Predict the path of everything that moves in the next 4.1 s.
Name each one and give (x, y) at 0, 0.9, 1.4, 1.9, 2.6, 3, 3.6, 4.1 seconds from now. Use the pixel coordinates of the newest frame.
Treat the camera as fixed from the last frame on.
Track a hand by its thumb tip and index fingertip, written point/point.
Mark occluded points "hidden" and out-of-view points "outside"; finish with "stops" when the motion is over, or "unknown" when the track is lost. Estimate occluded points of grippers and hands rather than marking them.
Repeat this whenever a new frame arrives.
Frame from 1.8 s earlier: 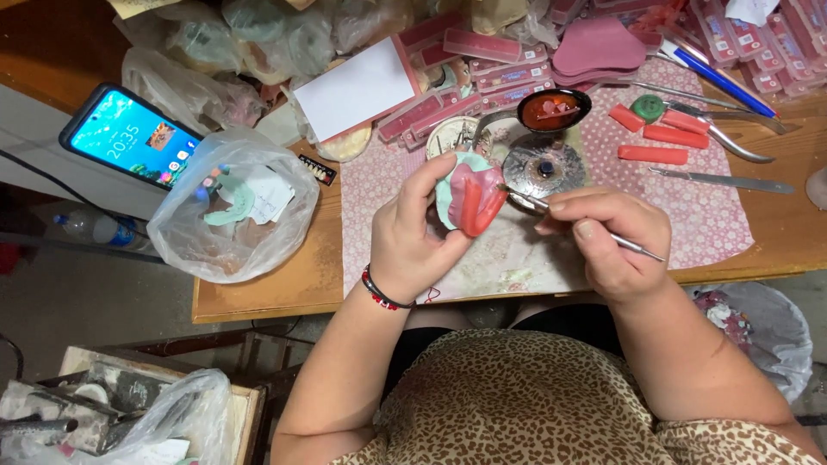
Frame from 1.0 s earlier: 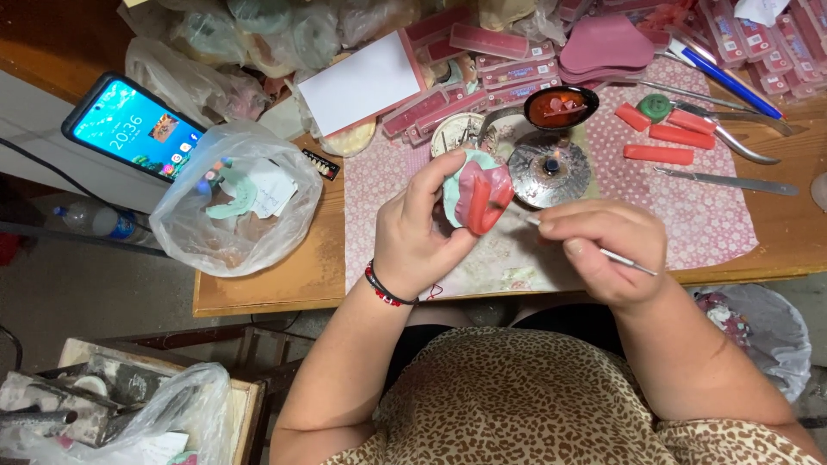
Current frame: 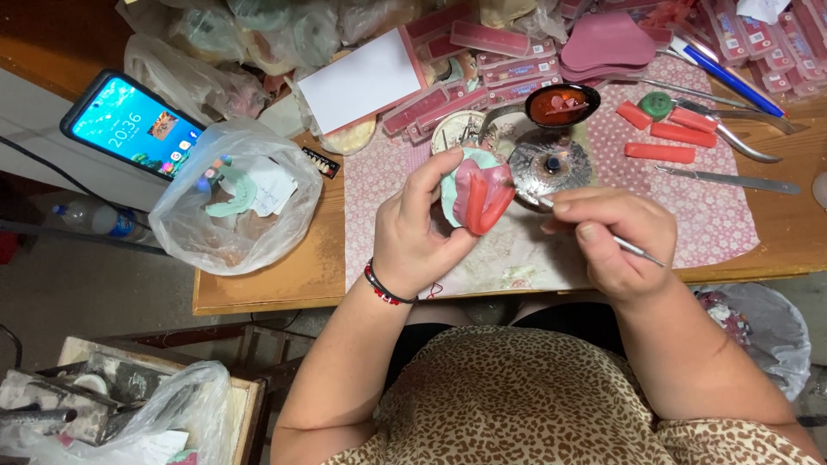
metal wax spatula: (583, 223) (569, 249) (576, 235) (574, 233) (645, 145) (646, 153) (561, 239) (551, 255)
right hand: (584, 227)/(562, 211) (562, 255)/(535, 240) (570, 244)/(546, 231) (567, 238)/(547, 226) (647, 127)/(632, 129) (647, 140)/(632, 140) (550, 245)/(539, 234) (545, 276)/(526, 247)

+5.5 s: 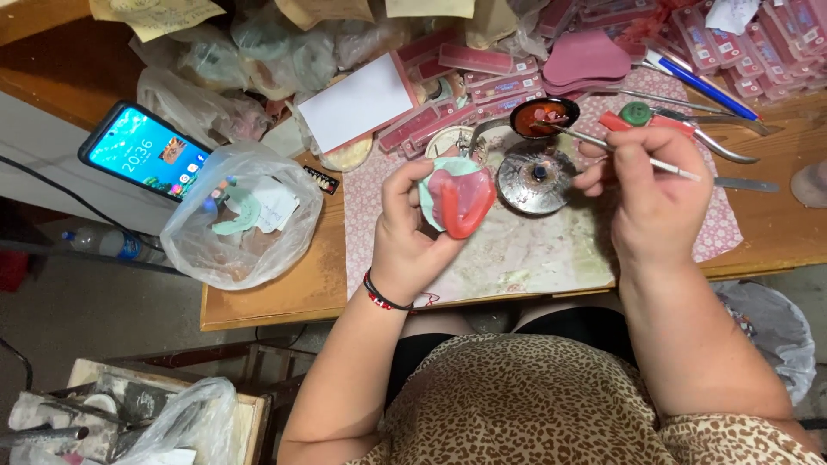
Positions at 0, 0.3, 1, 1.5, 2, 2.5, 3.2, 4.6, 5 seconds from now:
metal wax spatula: (623, 152) (623, 149) (551, 242) (545, 253) (574, 229) (614, 183) stops
left hand: (477, 222)/(432, 169) (466, 222)/(426, 145) (469, 222)/(447, 168) (472, 222)/(447, 166) (462, 224)/(443, 157) (464, 221)/(417, 156) (460, 224)/(417, 157) (466, 221)/(421, 159) (467, 220)/(422, 159)
right hand: (623, 142)/(614, 140) (624, 134)/(611, 139) (550, 256)/(540, 240) (541, 271)/(529, 246) (576, 250)/(554, 227) (612, 174)/(599, 172) stops

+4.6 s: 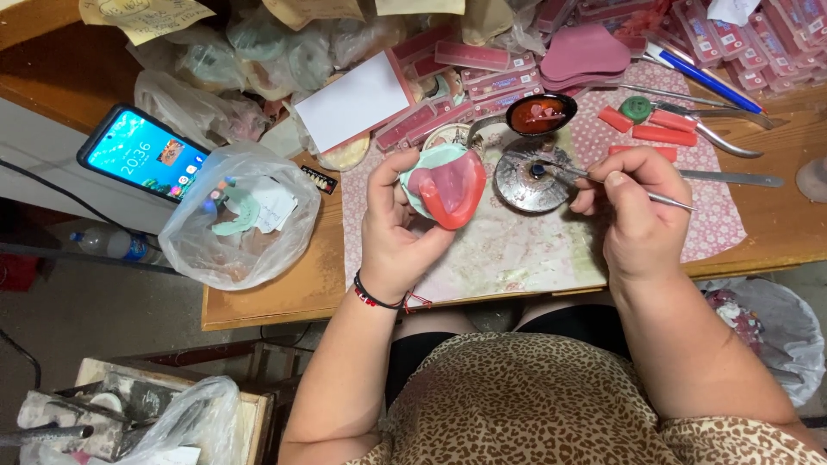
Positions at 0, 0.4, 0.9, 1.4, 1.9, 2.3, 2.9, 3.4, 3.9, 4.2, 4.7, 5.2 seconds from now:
metal wax spatula: (614, 185) (614, 184) (566, 240) (536, 253) (535, 250) (540, 244) (544, 239) (547, 236) (535, 253) (535, 250) (549, 238) (554, 229)
left hand: (461, 221)/(414, 160) (462, 220)/(415, 159) (456, 221)/(423, 164) (462, 218)/(433, 167) (453, 222)/(436, 167) stops
right hand: (611, 177)/(599, 174) (612, 176)/(599, 174) (560, 250)/(535, 234) (530, 261)/(505, 245) (531, 258)/(506, 241) (535, 252)/(512, 237) (545, 247)/(520, 231) (544, 246)/(520, 229) (528, 264)/(503, 242) (528, 260)/(504, 240) (539, 246)/(517, 229) (547, 239)/(526, 220)

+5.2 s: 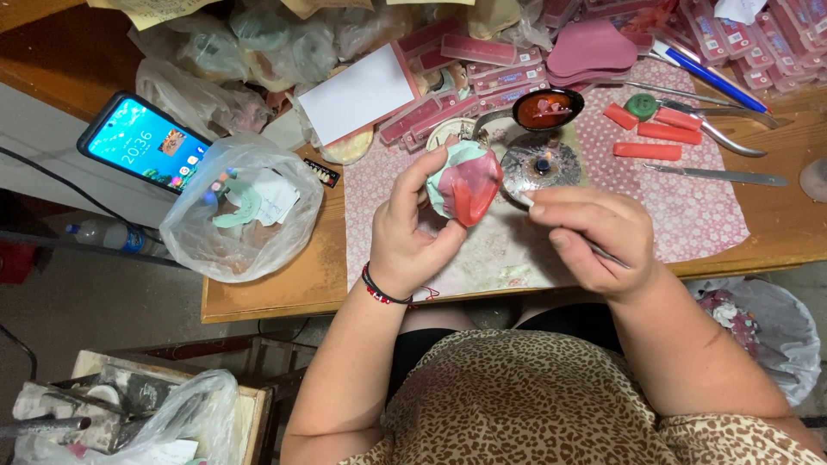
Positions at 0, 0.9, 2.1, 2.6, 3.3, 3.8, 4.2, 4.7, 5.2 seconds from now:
green dental cast with red wax rim: (465, 182) (462, 182) (456, 183) (442, 180) (439, 180) (439, 178) (439, 178) (443, 177) (449, 178)
metal wax spatula: (561, 223) (543, 244) (576, 226) (636, 153) (612, 180) (614, 180) (616, 181) stops
left hand: (463, 219)/(446, 154) (462, 216)/(439, 154) (465, 209)/(431, 175) (462, 208)/(420, 152) (460, 214)/(420, 150) (461, 215)/(419, 152) (459, 215)/(418, 148) (454, 213)/(419, 150) (457, 213)/(427, 153)
right hand: (554, 233)/(533, 214) (541, 254)/(515, 237) (562, 238)/(542, 214) (622, 145)/(617, 140) (610, 167)/(596, 169) (616, 169)/(602, 170) (615, 169)/(600, 171) (617, 170)/(602, 171) (608, 176)/(603, 171)

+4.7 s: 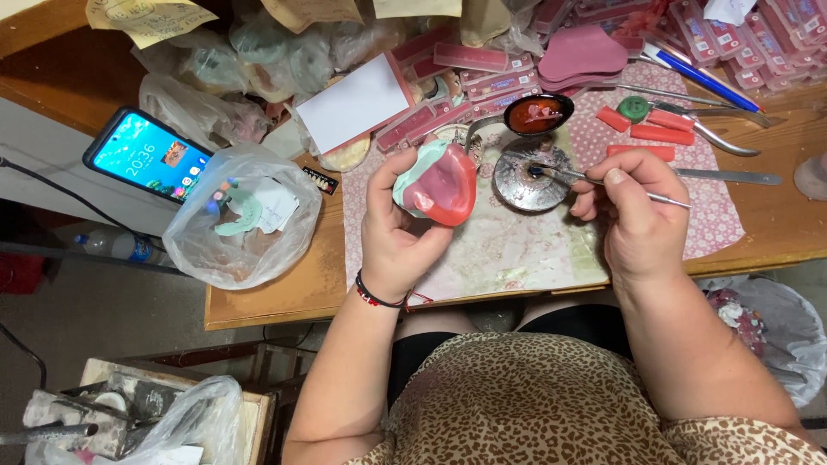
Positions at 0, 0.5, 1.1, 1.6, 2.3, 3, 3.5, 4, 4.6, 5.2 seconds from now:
green dental cast with red wax rim: (437, 183) (442, 184) (452, 192) (450, 192) (450, 192) (444, 190) (437, 188) (443, 191) stops
metal wax spatula: (611, 185) (613, 189) (547, 235) (535, 247) (538, 236) (544, 239) (612, 141) (570, 219) (541, 235) (527, 249)
left hand: (449, 219)/(413, 157) (452, 218)/(420, 160) (459, 221)/(437, 174) (458, 223)/(432, 179) (457, 222)/(432, 176) (457, 219)/(426, 175) (456, 214)/(416, 174) (468, 213)/(422, 181) stops
right hand: (609, 173)/(595, 174) (600, 179)/(596, 174) (541, 245)/(524, 232) (532, 260)/(513, 240) (534, 248)/(523, 236) (548, 260)/(529, 236) (610, 129)/(595, 129) (569, 237)/(555, 217) (537, 249)/(523, 234) (522, 266)/(509, 240)

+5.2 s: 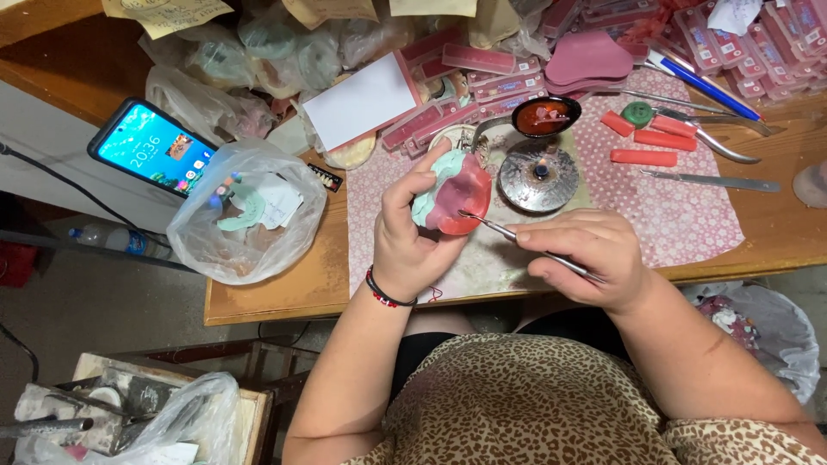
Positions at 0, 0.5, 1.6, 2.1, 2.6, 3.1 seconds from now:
green dental cast with red wax rim: (452, 191) (452, 191) (443, 175) stops
metal wax spatula: (535, 248) (544, 235) (646, 160) (598, 185) (608, 190) (611, 191)
left hand: (474, 215)/(436, 183) (473, 213)/(434, 183) (459, 207)/(416, 139) (465, 213)/(417, 161) (460, 213)/(412, 149) (457, 213)/(410, 147)
right hand: (530, 265)/(517, 239) (541, 249)/(532, 230) (638, 162)/(637, 152) (600, 178)/(586, 176) (603, 182)/(594, 179) (606, 183)/(598, 180)

